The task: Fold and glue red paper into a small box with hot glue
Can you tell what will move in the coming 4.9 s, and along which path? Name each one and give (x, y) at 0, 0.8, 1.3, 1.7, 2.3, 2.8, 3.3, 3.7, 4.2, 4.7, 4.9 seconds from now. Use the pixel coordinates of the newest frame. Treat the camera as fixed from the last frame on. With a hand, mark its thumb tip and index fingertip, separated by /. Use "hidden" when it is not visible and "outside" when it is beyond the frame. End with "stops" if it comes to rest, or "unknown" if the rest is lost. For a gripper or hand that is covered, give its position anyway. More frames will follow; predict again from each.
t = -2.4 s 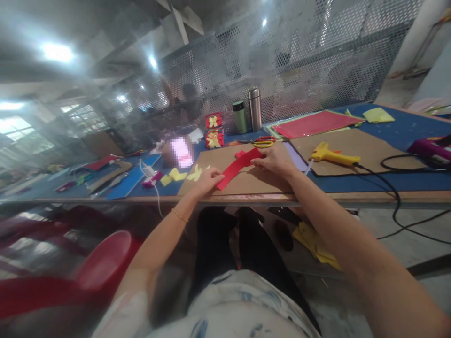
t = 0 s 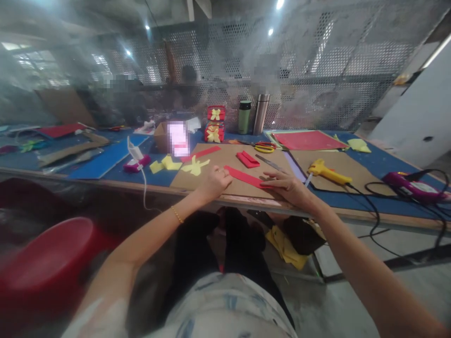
wide red paper strip, folded lengthwise: (246, 177) (248, 185) (245, 188) (244, 187) (243, 187) (242, 186) (243, 186) (246, 185) (243, 186) stops
left hand: (228, 180)/(228, 184) (234, 183)/(233, 187) (225, 188)/(225, 193) (225, 186)/(225, 191) (223, 185)/(220, 190) (222, 188)/(220, 189) (222, 188)/(220, 187) (222, 187)/(220, 186) (222, 188)/(219, 187) (221, 187)/(217, 187) (217, 185)/(212, 186)
right hand: (268, 185)/(260, 187) (264, 188)/(258, 189) (262, 190)/(262, 199) (261, 189)/(262, 195) (261, 187)/(264, 191) (260, 187)/(265, 191) (261, 188)/(268, 191) (268, 186)/(270, 187) (255, 195)/(246, 193) stops

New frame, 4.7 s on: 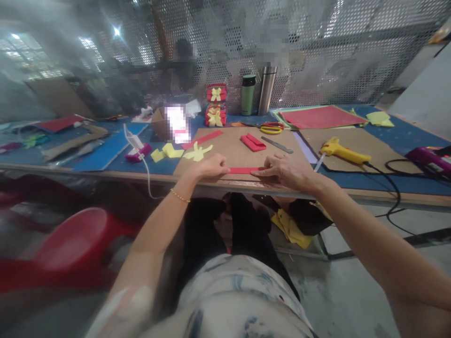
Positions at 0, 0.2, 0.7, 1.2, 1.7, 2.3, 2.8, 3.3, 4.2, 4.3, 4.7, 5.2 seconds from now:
left hand: (224, 172)/(220, 172) (220, 171)/(215, 172) (219, 170)/(215, 172) (228, 177)/(230, 179) (228, 182)/(237, 171) (235, 185)/(243, 171) (234, 185)/(248, 171) stops
right hand: (260, 179)/(251, 178) (260, 179)/(251, 179) (260, 179)/(252, 179) (260, 180)/(251, 179) (261, 179)/(254, 176) (262, 178)/(253, 174) (264, 177)/(255, 177) (268, 174)/(260, 178) (261, 181)/(262, 180) (260, 183)/(262, 180) stops

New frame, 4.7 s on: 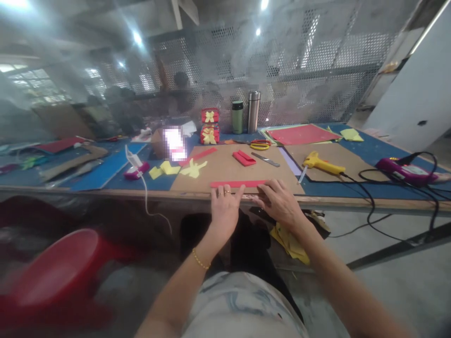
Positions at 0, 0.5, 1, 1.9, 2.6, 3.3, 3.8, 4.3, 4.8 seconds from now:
left hand: (231, 198)/(243, 186) (231, 198)/(241, 186) (231, 199)/(241, 187) (231, 200)/(233, 188) (222, 203)/(223, 187) (218, 199)/(221, 188) (227, 187)/(226, 189) (230, 186)/(230, 188) (231, 183)/(230, 185)
right hand: (253, 199)/(256, 193) (253, 199)/(253, 192) (252, 199)/(252, 190) (249, 201)/(247, 191) (250, 201)/(247, 190) (249, 197)/(248, 191) (253, 188)/(250, 189) (252, 184)/(254, 192) (253, 186)/(255, 191)

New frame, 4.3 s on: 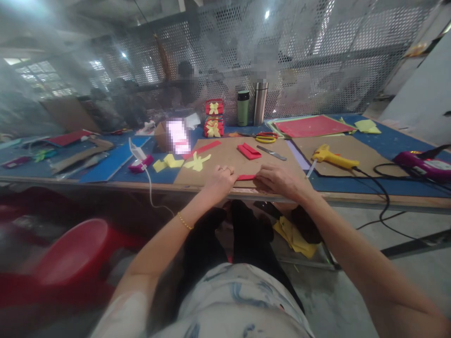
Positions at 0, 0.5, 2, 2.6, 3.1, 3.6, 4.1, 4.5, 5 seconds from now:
left hand: (234, 179)/(234, 181) (234, 176)/(234, 178) (233, 174)/(246, 174) (230, 174)/(248, 176) (234, 175)/(248, 176) (235, 176)/(249, 176) (234, 176)/(248, 177) (227, 174)/(235, 169) (215, 173)/(223, 169)
right hand: (257, 178)/(258, 186) (258, 180)/(260, 184) (258, 172)/(261, 175) (273, 173)/(265, 169) (255, 191)/(254, 178) (250, 191)/(251, 174) (244, 194)/(251, 184) (241, 191)/(244, 179) (242, 192)/(245, 178)

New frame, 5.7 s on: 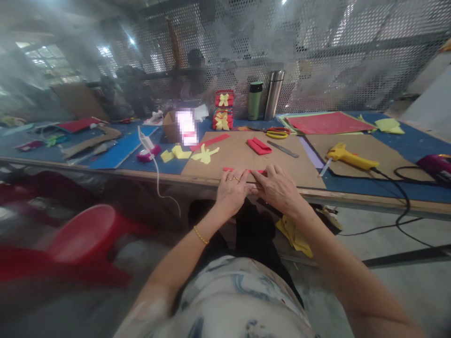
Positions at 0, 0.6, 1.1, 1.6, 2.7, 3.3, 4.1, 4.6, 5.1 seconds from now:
left hand: (253, 186)/(249, 172) (255, 189)/(249, 172) (244, 187)/(231, 169) (243, 186)/(231, 169) (245, 189)/(241, 169) (245, 189)/(240, 170) (243, 177)/(235, 173) (245, 166)/(244, 172) (234, 165)/(233, 171)
right hand: (253, 186)/(252, 174) (253, 189)/(252, 174) (249, 193)/(252, 172) (249, 190)/(257, 173) (250, 191)/(252, 175) (272, 191)/(283, 183) (258, 177)/(259, 181) (262, 165)/(257, 169) (252, 163)/(258, 170)

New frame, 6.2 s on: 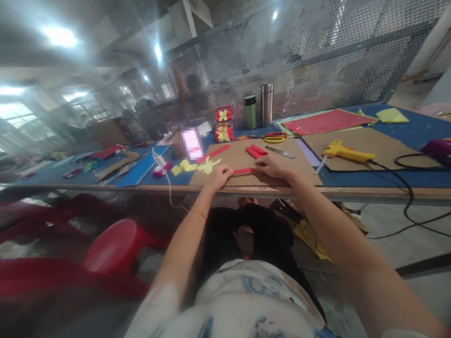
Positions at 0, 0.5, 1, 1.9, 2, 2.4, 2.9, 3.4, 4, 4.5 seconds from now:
yellow hot glue gun: (347, 153) (347, 153) (347, 153) (347, 153) (349, 150) (349, 149) (305, 159) (291, 166) (290, 164) (295, 162)
left hand: (231, 171)/(230, 177) (223, 173)/(227, 175) (251, 174)/(247, 167) (248, 167)/(248, 167) (246, 166)/(248, 167) (245, 165)/(248, 168) (257, 168)/(254, 169) (256, 166)/(257, 168) stops
right hand: (253, 169)/(260, 174) (270, 161)/(269, 165) (269, 163)/(270, 164) (349, 147)/(346, 150) (351, 148)/(351, 149) (338, 154)/(345, 151) (305, 163)/(309, 173) (288, 168)/(299, 178) (285, 165)/(294, 174) (294, 163)/(301, 173)

